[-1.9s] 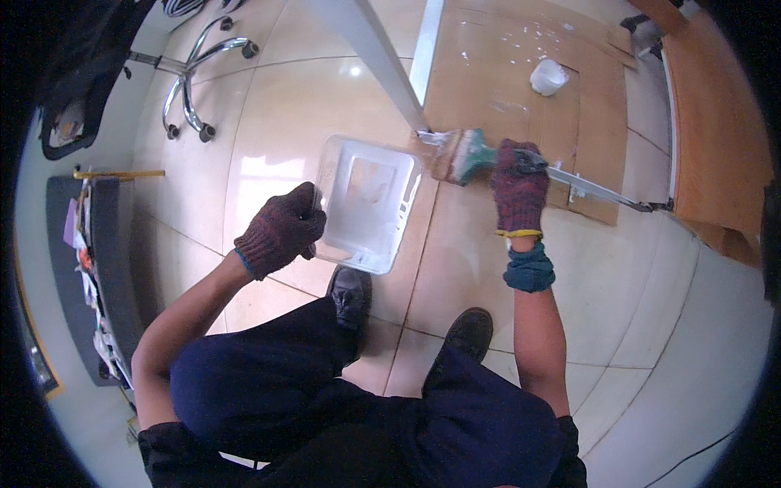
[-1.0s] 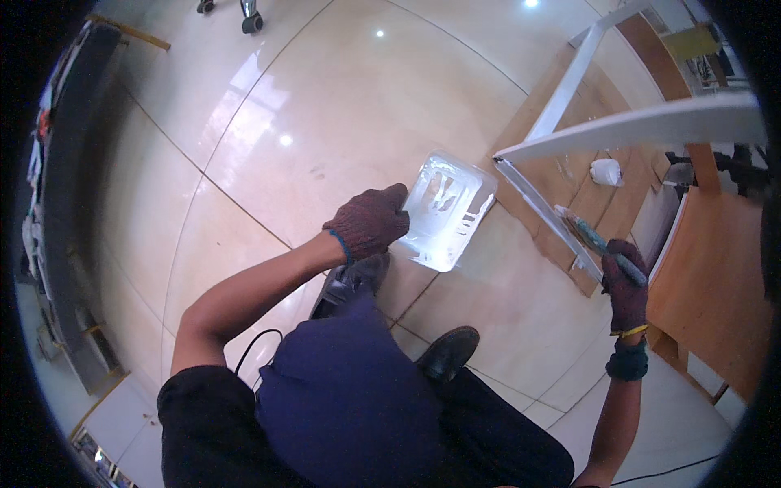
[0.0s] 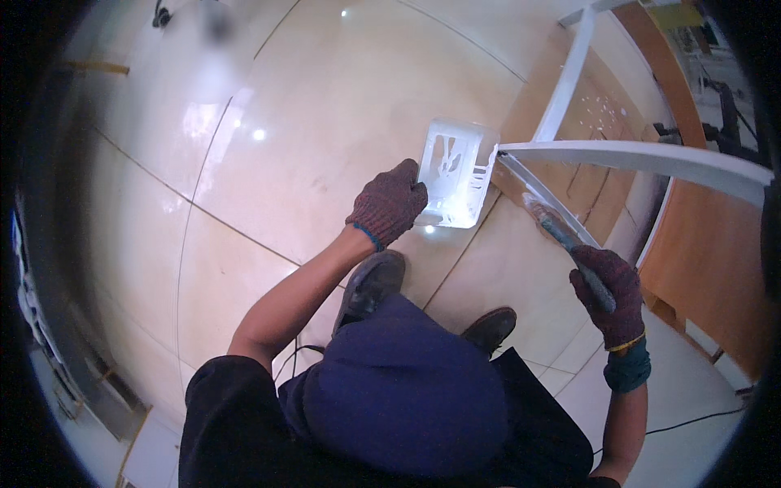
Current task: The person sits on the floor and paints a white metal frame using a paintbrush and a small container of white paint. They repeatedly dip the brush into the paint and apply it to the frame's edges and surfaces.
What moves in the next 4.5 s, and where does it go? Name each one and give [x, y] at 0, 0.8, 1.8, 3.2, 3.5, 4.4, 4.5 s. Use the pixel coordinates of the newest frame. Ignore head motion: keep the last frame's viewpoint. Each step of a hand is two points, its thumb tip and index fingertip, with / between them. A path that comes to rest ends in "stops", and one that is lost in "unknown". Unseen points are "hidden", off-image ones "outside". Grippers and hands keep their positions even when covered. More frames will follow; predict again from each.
paintbrush with green handle: [566, 238] [631, 257] [611, 237] [618, 246] [643, 252] [620, 246] [621, 245]
clear rectangular plastic paint container: [455, 173] [586, 205] [611, 171] [594, 171] [592, 174] [590, 176] [579, 175]
left hand: [421, 187]/[407, 189] [557, 193]/[550, 178] [590, 159]/[580, 148] [573, 162]/[563, 151] [569, 164]/[559, 153] [566, 167]/[556, 157] [560, 173]/[547, 164]
right hand: [573, 277]/[580, 252] [630, 285]/[632, 279] [597, 283]/[611, 265] [606, 289]/[619, 276] [662, 288]/[655, 270] [655, 257]/[639, 250] [655, 262]/[641, 252]

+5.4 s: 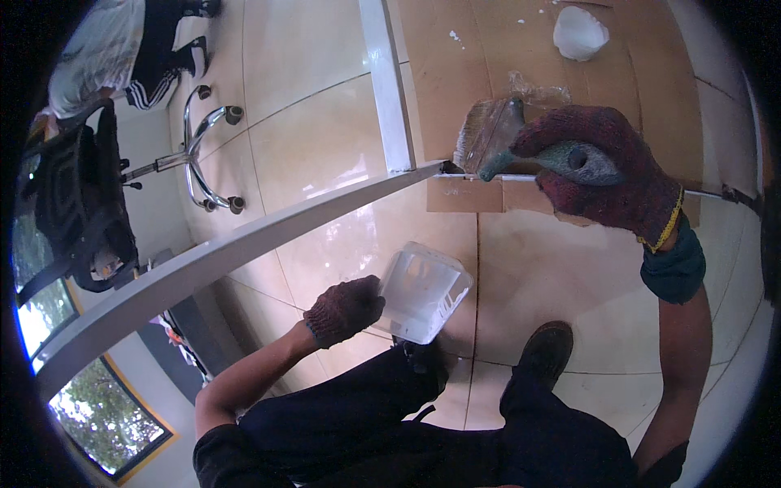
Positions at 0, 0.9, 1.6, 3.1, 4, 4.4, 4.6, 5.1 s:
paintbrush with green handle: [515, 146] [467, 143] [488, 134] [479, 115] [474, 115] [463, 120] [456, 135] [482, 136]
right hand: [546, 187]/[539, 148] [503, 187]/[482, 153] [530, 173]/[513, 137] [499, 132]/[482, 98] [496, 133]/[482, 107] [489, 135]/[471, 106] [479, 145]/[468, 119] [516, 150]/[504, 117]

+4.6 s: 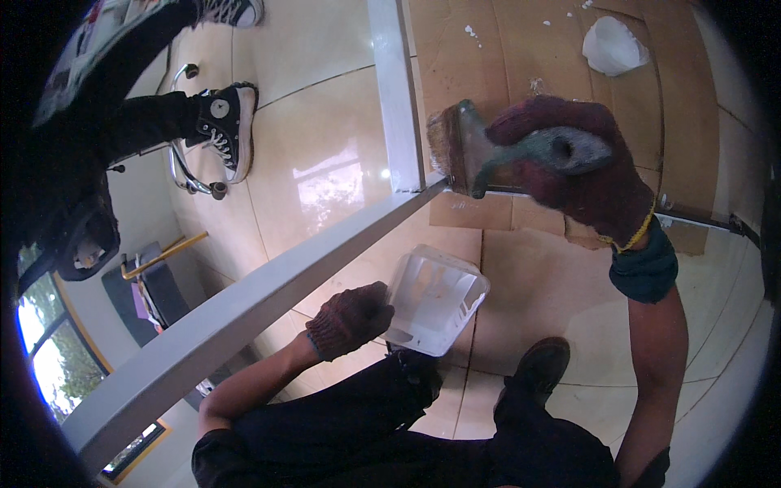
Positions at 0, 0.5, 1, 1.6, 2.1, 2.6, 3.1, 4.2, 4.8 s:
paintbrush with green handle: [498, 149] [521, 151] [525, 158] [528, 150] [541, 156] [548, 154] [528, 118] [516, 118] [523, 130]
right hand: [521, 163]/[513, 134] [555, 171]/[547, 135] [544, 176]/[538, 146] [562, 150]/[555, 135] [581, 156]/[575, 139] [563, 164]/[562, 142] [570, 111]/[550, 98] [548, 119]/[534, 101] [548, 115]/[544, 103]

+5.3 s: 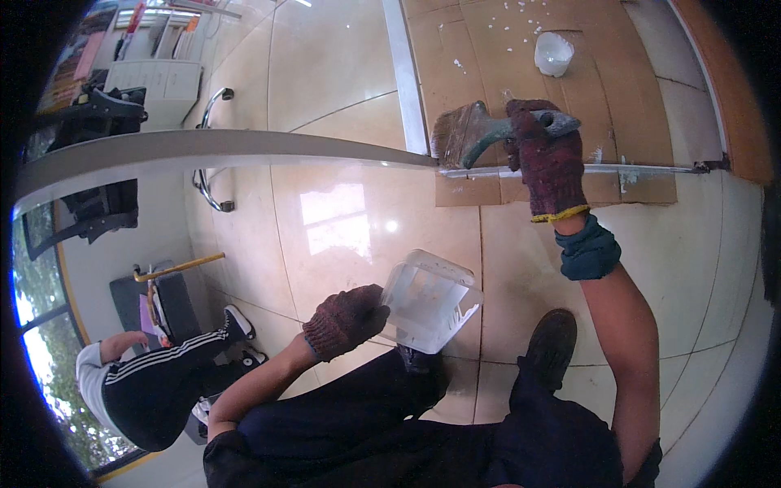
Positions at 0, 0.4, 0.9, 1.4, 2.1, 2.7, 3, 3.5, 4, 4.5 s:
paintbrush with green handle: [493, 131] [497, 134] [506, 135] [505, 138] [650, 176] [618, 236] [614, 226] [614, 219] [634, 226] [645, 220]
clear rectangular plastic paint container: [428, 301] [432, 302] [434, 302] [435, 303] [476, 221] [555, 148] [557, 142] [556, 143] [554, 143] [547, 138]
left hand: [385, 311]/[373, 308] [390, 311]/[376, 309] [389, 312]/[376, 306] [388, 309]/[374, 305] [430, 239]/[418, 236] [520, 169]/[503, 161] [522, 166]/[506, 154] [521, 162]/[508, 153] [516, 155]/[505, 143] [511, 148]/[501, 135]
right hand: [515, 109]/[514, 116] [520, 110]/[520, 121] [536, 110]/[534, 114] [538, 115]/[532, 126] [693, 226]/[700, 205] [646, 287]/[658, 249] [642, 271]/[653, 242] [645, 261]/[654, 234] [670, 278]/[680, 247] [686, 278]/[692, 245]

